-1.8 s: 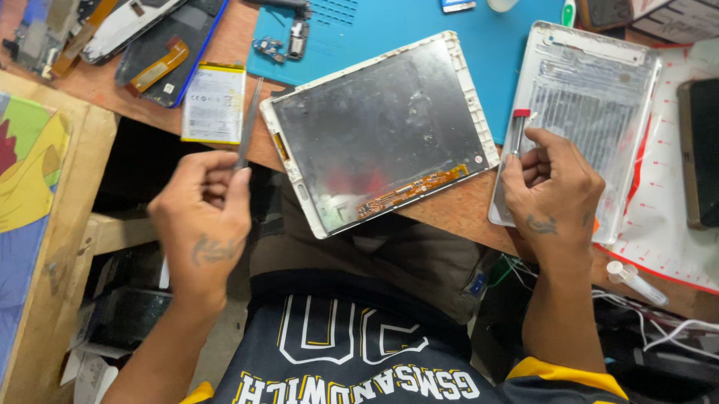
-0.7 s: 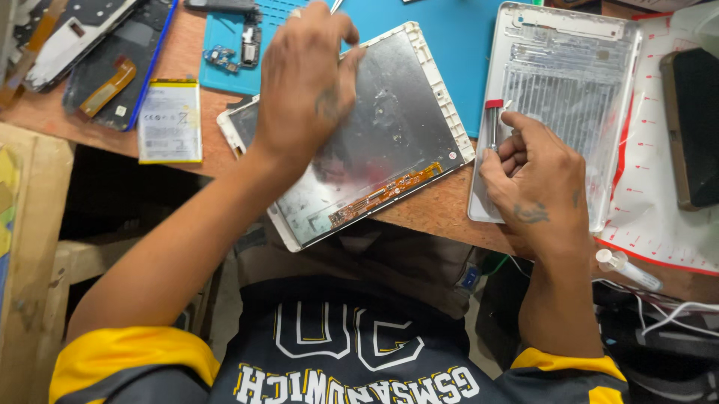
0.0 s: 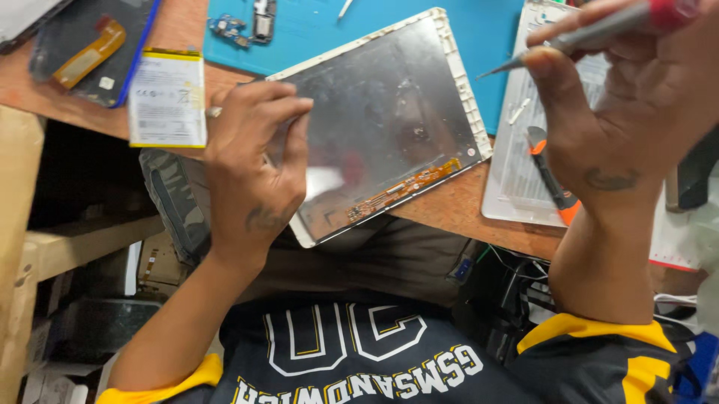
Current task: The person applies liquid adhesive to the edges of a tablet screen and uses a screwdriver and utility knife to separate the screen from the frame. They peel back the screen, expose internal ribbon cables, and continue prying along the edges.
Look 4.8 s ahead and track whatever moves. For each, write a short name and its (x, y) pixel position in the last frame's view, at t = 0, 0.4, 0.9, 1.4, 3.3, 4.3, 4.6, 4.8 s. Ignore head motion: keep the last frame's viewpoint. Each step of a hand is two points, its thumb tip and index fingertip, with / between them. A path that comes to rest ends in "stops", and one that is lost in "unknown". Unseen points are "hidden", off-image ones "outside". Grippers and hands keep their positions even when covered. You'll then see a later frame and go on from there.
gray screwdriver with red cap: (595, 36) outside outside (486, 25) (465, 39) (401, 8) (368, 0) (344, 7)
white-framed tablet screen: (362, 128) (366, 131) (366, 140) (366, 137) (347, 138) (359, 133) (356, 136) (351, 136)
left hand: (306, 121)/(306, 109) (372, 87)/(357, 40) (376, 97)/(360, 47) (369, 96)/(360, 62) outside (293, 78)/(295, 62) (286, 84)/(287, 64) (281, 84)/(280, 54)
right hand: (550, 74)/(602, 27) (509, 25)/outside (470, 4)/outside (461, 51)/outside (441, 61)/outside (378, 41)/outside (350, 19)/outside (334, 27)/outside

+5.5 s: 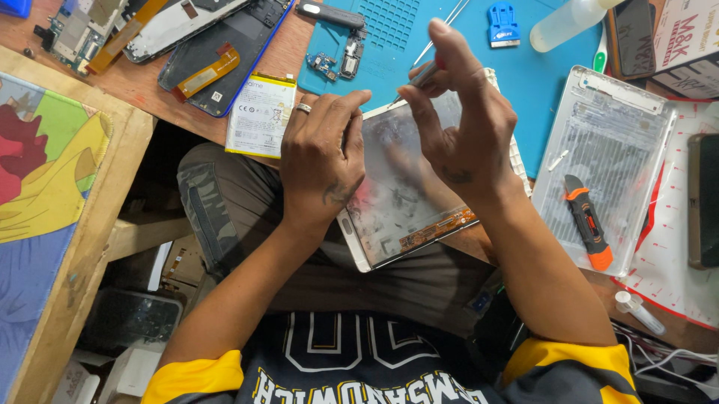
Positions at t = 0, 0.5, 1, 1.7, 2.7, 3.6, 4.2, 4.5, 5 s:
gray screwdriver with red cap: (422, 76) (419, 77) (425, 88) (426, 86) (442, 76) (441, 71) (461, 72) (452, 70) (441, 76)
white-framed tablet screen: (416, 171) (429, 168) (442, 167) (436, 166) stops
left hand: (359, 117)/(365, 92) (362, 119)/(370, 93) (367, 114)/(374, 97) (365, 114)/(373, 96) (369, 112)/(376, 96) (374, 116)/(380, 95) (387, 102)/(388, 97) stops
right hand: (398, 84)/(441, 30) (398, 92)/(420, 43) (405, 99)/(431, 53) (411, 90)/(440, 44) (425, 77)/(467, 27) (417, 78)/(467, 23) (439, 76)/(498, 29) (427, 80)/(479, 30) (415, 86)/(461, 31)

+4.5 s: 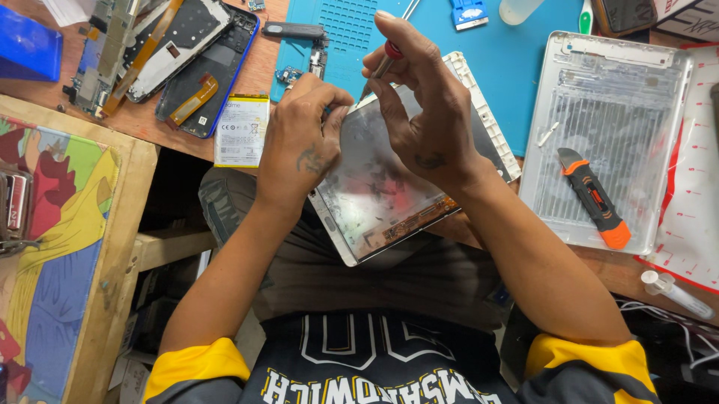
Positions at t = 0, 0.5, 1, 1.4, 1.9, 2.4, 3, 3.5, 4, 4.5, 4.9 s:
gray screwdriver with red cap: (382, 68) (367, 77) (368, 78) (393, 62) (403, 66) (399, 67) (407, 57) (399, 63) (399, 61) (406, 54) (414, 47)
left hand: (345, 108)/(348, 101) (345, 108)/(347, 100) (343, 107)/(346, 101) (350, 105)/(343, 108) (350, 99)/(341, 106) (351, 106)/(343, 105) (374, 107)/(360, 100) (373, 102)/(360, 100) (370, 98)/(363, 95) (373, 99)/(370, 89) (381, 99)/(375, 93)
right hand: (368, 81)/(387, 27) (353, 89)/(364, 32) (360, 78)/(365, 37) (394, 55)/(403, 20) (399, 54)/(406, 24) (389, 60)/(395, 26) (409, 48)/(410, 6) (398, 58)/(399, 15) (386, 62)/(397, 15) (406, 46)/(414, 8) (423, 36)/(435, 2)

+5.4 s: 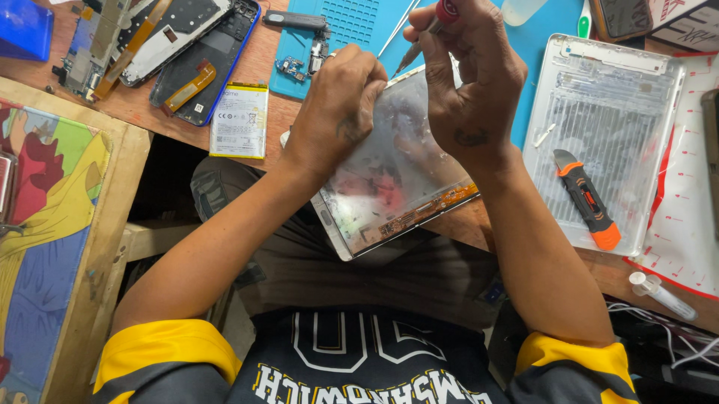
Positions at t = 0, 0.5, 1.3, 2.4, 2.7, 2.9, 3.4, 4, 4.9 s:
gray screwdriver with red cap: (421, 42) (374, 78) (320, 103) (294, 107) (295, 112) (295, 109) (304, 101) (310, 108) (313, 90)
left hand: (381, 81)/(377, 81) (312, 121)/(308, 110) (308, 137)/(300, 125) (307, 131)/(295, 124) (306, 127)/(297, 127) (304, 126)/(297, 125) (305, 126)/(300, 123) stops
right hand: (422, 34)/outside (380, 74)/(393, 32) (325, 100)/(317, 64) (295, 110)/(273, 69) (292, 119)/(268, 85) (308, 102)/(280, 73) (306, 103)/(287, 66) (305, 105)/(291, 68) (309, 106)/(300, 59)

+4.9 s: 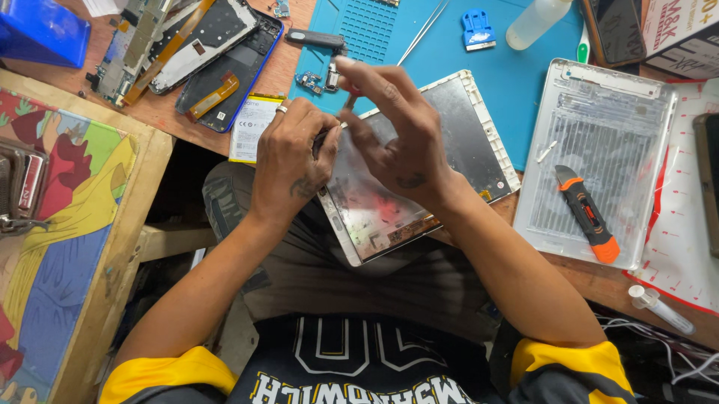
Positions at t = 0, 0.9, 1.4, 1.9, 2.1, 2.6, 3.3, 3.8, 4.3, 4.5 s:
gray screwdriver with red cap: (352, 99) (392, 81) (398, 78) (397, 79) (402, 76) (497, 56) (564, 314) (602, 338) (572, 326) (548, 329)
thin white plastic frame strip: hidden hidden hidden hidden (372, 104) (421, 182) (491, 290) hidden hidden hidden
left hand: (338, 130)/(333, 129) (352, 126)/(344, 126) (351, 126)/(346, 124) (357, 120)/(350, 122) (355, 115)/(349, 115) (364, 139)/(359, 134) (461, 286)/(464, 255) (408, 206)/(394, 187) (354, 174)/(344, 167) (331, 167)/(319, 158)
right hand: (344, 113)/(345, 69) (390, 71)/(399, 28) (399, 68)/(409, 30) (394, 70)/(410, 30) (400, 67)/(413, 27) (505, 34)/outside (521, 309)/(524, 307) (579, 328)/(593, 335) (557, 325)/(565, 327) (537, 332)/(536, 340)

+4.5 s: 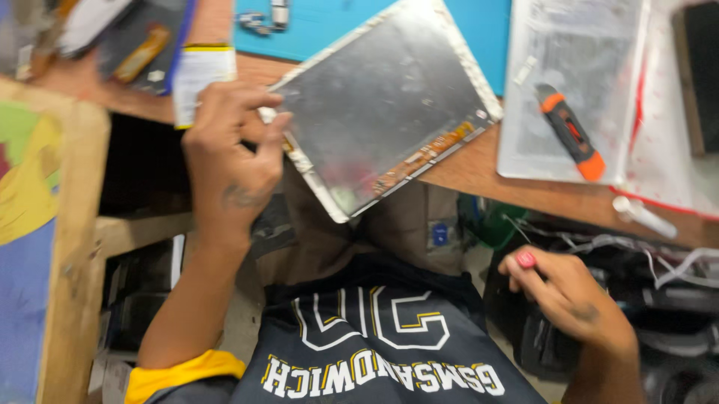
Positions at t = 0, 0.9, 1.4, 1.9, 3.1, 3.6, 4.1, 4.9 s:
gray screwdriver with red cap: (525, 261) (285, 38) (290, 42) (289, 40) (294, 42) (261, 45) (272, 45) (261, 50)
white-framed tablet screen: (380, 108) (383, 126) (385, 121) (382, 120) (381, 123) (375, 120) (381, 120) (381, 126)
left hand: (285, 115)/(269, 104) (263, 91)/(250, 95) (260, 76)/(246, 86) (243, 71)/(234, 78) (280, 145)/(263, 102) (234, 133)/(253, 90) (265, 100)/(270, 70) (288, 73)/(272, 49)
right hand: (515, 266)/(514, 274) (278, 58)/outside (281, 57)/outside (275, 54)/outside (270, 57)/outside (256, 55)/outside (264, 34)/outside (269, 60)/outside

